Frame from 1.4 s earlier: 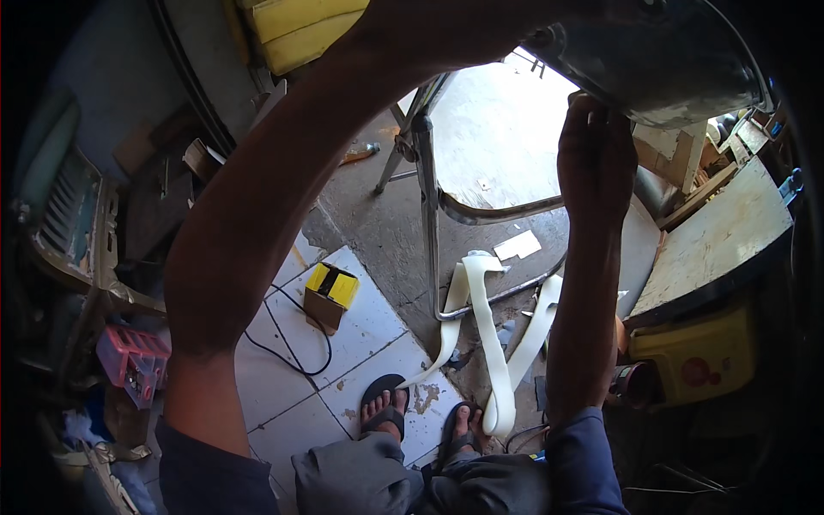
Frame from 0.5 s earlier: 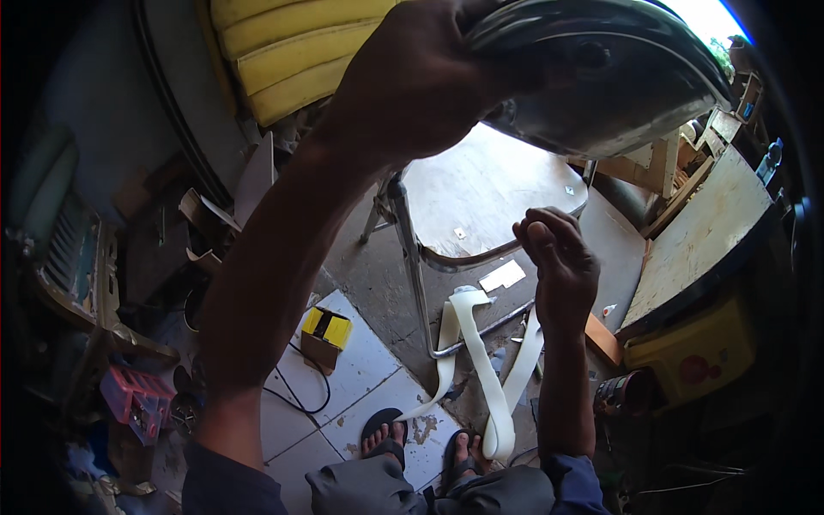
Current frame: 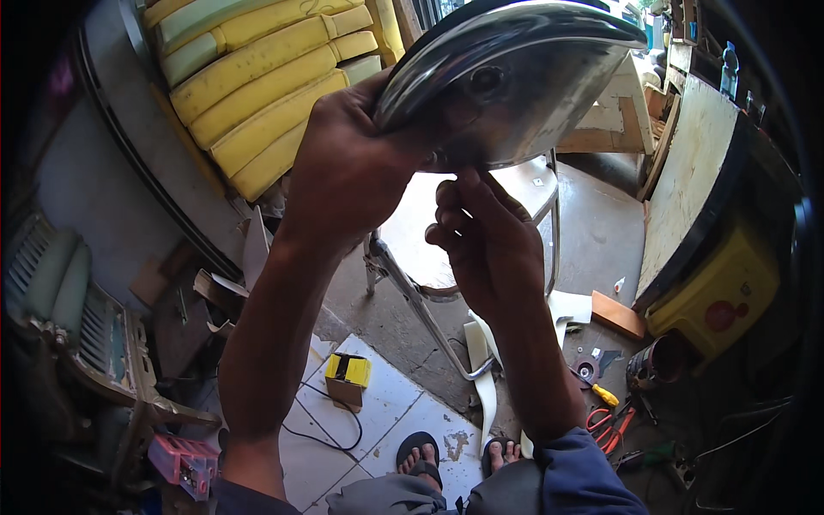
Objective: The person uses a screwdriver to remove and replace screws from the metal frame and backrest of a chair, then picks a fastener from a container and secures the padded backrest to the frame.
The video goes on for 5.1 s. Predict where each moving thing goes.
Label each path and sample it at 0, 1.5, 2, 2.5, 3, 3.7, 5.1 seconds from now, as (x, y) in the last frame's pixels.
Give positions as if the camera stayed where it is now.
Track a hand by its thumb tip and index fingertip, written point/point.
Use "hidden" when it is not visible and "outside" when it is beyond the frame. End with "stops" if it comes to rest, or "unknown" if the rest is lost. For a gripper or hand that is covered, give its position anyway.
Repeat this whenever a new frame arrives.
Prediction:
metal folding chair with padded backrest: (515, 116) (507, 121) (491, 121) (478, 114) (482, 105) (486, 119) (586, 110)
yellow-handled screwdriver: (597, 389) (597, 389) (597, 389) (597, 389) (597, 389) (597, 389) (643, 305)
left hand: (475, 106)/(460, 92) (429, 145)/(416, 123) (412, 156)/(415, 156) (397, 165)/(420, 154) (418, 167)/(422, 161) (432, 173)/(413, 152) (561, 138)/(538, 133)
right hand: (474, 172)/(449, 164) (477, 174)/(452, 162) (466, 221)/(455, 195) (448, 191)/(443, 165) (441, 175)/(454, 156) (454, 212)/(440, 181) (627, 340)/(644, 311)

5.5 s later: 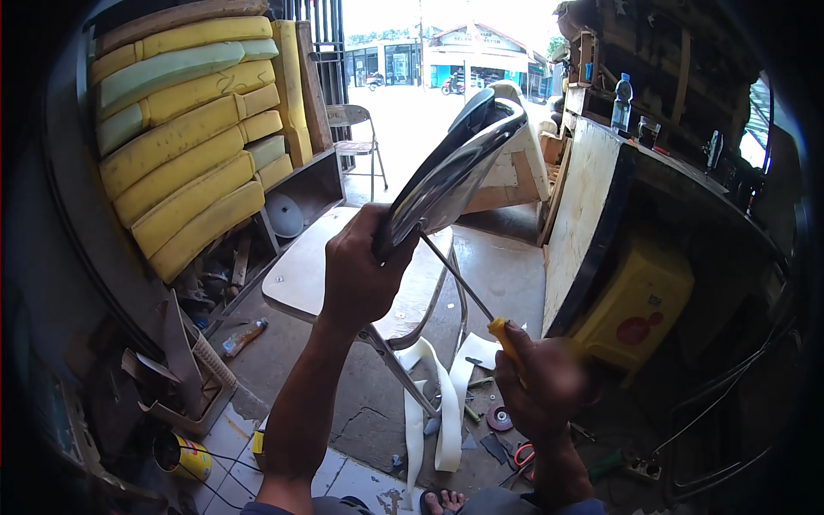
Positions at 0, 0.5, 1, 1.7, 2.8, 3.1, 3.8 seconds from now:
metal folding chair with padded backrest: (440, 193) (444, 192) (448, 192) (454, 188) stops
yellow-handled screwdriver: (494, 323) (501, 311) (496, 312) (485, 318) (473, 335) (473, 327) (470, 335)
left hand: (416, 231)/(399, 214) (420, 233)/(403, 217) (417, 246)/(409, 207) (417, 246)/(415, 207) (420, 243)/(419, 220) (414, 245)/(412, 222) (417, 240)/(416, 215)
right hand: (502, 359)/(512, 323) (520, 347)/(526, 311) (529, 346)/(528, 309) (517, 345)/(533, 315) (509, 363)/(526, 325) (514, 347)/(529, 306) (505, 343)/(514, 323)

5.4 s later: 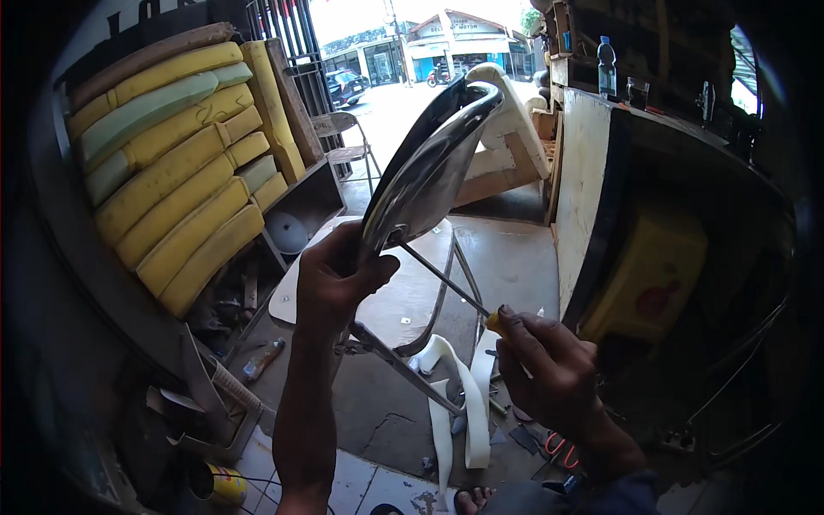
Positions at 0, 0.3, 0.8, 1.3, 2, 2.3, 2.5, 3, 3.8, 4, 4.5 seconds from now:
metal folding chair with padded backrest: (418, 187) (421, 185) (421, 183) (427, 187) (439, 183) (427, 183) (442, 181) (446, 177) (431, 181) stops
yellow-handled screwdriver: (491, 318) (497, 310) (496, 309) (503, 310) (495, 320) (503, 303) (500, 319) (499, 321) (501, 308) (498, 316) (494, 315)
left hand: (388, 259)/(384, 232) (394, 254)/(381, 226) (393, 255)/(383, 224) (402, 256)/(398, 230) (406, 249)/(402, 225) (407, 251)/(404, 224) (413, 249)/(408, 223) (410, 243)/(407, 216) (408, 244)/(404, 221) (413, 247)/(409, 222) (406, 248)/(402, 226)
right hand: (508, 339)/(506, 308) (520, 332)/(515, 303) (530, 333)/(514, 308) (527, 342)/(526, 314) (513, 342)/(513, 319) (526, 353)/(530, 310) (521, 352)/(518, 322) (520, 338)/(511, 315) (516, 348)/(519, 306) (519, 354)/(502, 323) (517, 352)/(516, 303)

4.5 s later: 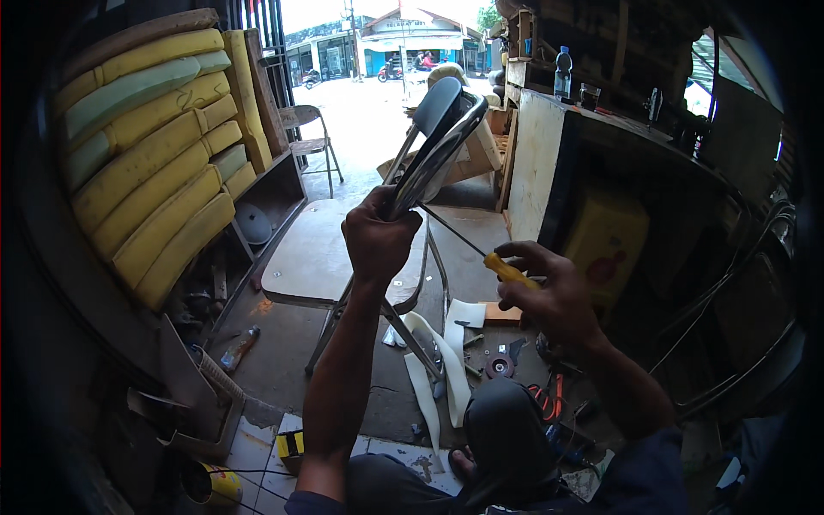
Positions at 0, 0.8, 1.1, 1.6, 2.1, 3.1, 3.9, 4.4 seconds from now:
metal folding chair with padded backrest: (435, 161) (434, 159) (431, 159) (430, 162) (431, 159) (436, 158) (422, 163) (412, 166)
yellow-handled screwdriver: (489, 259) (487, 257) (486, 257) (484, 263) (489, 267) (417, 198) (476, 234) (469, 251)
left hand: (411, 215)/(407, 198) (407, 221)/(405, 203) (407, 216)/(402, 201) (405, 215)/(402, 200) (406, 216)/(401, 198) (404, 227)/(398, 202) (393, 223)/(385, 206) (376, 217)/(373, 211)
right hand: (510, 284)/(504, 250) (504, 273)/(490, 269) (501, 282)/(496, 253) (498, 287)/(494, 265) (502, 284)/(495, 268) (411, 213)/(422, 200) (449, 242)/(444, 241) (450, 259)/(440, 259)

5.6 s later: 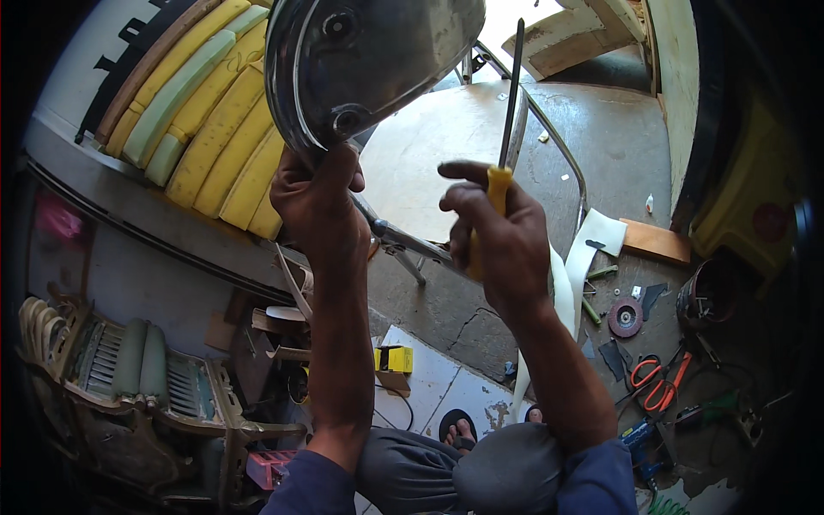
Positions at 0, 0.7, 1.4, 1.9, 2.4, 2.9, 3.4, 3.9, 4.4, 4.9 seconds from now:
metal folding chair with padded backrest: (380, 62) (376, 70) (374, 73) (374, 71) (376, 70) (387, 57) (388, 45) (396, 47) (411, 47) (405, 40)
yellow-handled screwdriver: (501, 173) (468, 76) (459, 70) (461, 70) (492, 140) (432, 124) (454, 98) (464, 82) (550, 266) (535, 222)
left hand: (352, 150)/(337, 149) (357, 146)/(340, 145) (352, 142)/(341, 138) (355, 148)/(339, 146) (357, 155)/(341, 136) (371, 147)/(355, 119) (383, 144)/(369, 112) (396, 125)/(387, 108) (404, 118)/(395, 104) (400, 119)/(391, 104)
right hand: (456, 189)/(444, 172) (447, 79)/(437, 84) (441, 58)/(416, 54) (440, 65)/(419, 60) (445, 139)/(435, 123) (376, 134)/(375, 108) (381, 120)/(403, 102) (393, 108)/(426, 97) (553, 302)/(567, 236) (553, 263)/(534, 198)

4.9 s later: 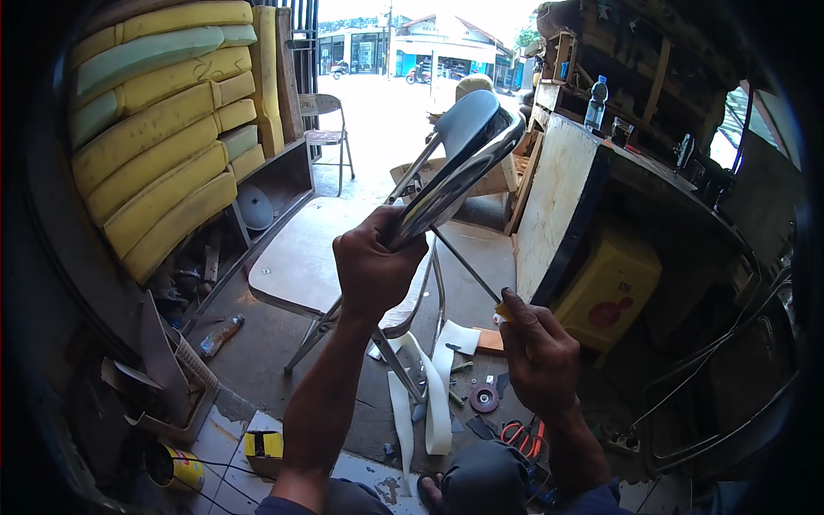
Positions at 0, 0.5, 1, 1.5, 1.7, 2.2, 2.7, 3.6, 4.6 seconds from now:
yellow-handled screwdriver: (502, 306) (499, 306) (511, 293) (509, 291) (507, 290) (502, 309) (497, 314) stops
left hand: (421, 230)/(411, 216) (421, 231)/(410, 215) (419, 236)/(410, 214) (423, 232)/(411, 216) (421, 232)/(413, 216) (425, 234)/(418, 216) (418, 236)/(418, 212) (411, 234)/(413, 198) (407, 234)/(410, 218)
right hand: (508, 327)/(507, 294) (505, 328)/(505, 292) (523, 315)/(516, 280) (532, 319)/(522, 286) (534, 327)/(519, 289) (505, 337)/(507, 298) (506, 337)/(507, 308) (497, 338)/(504, 303) (497, 339)/(495, 311)

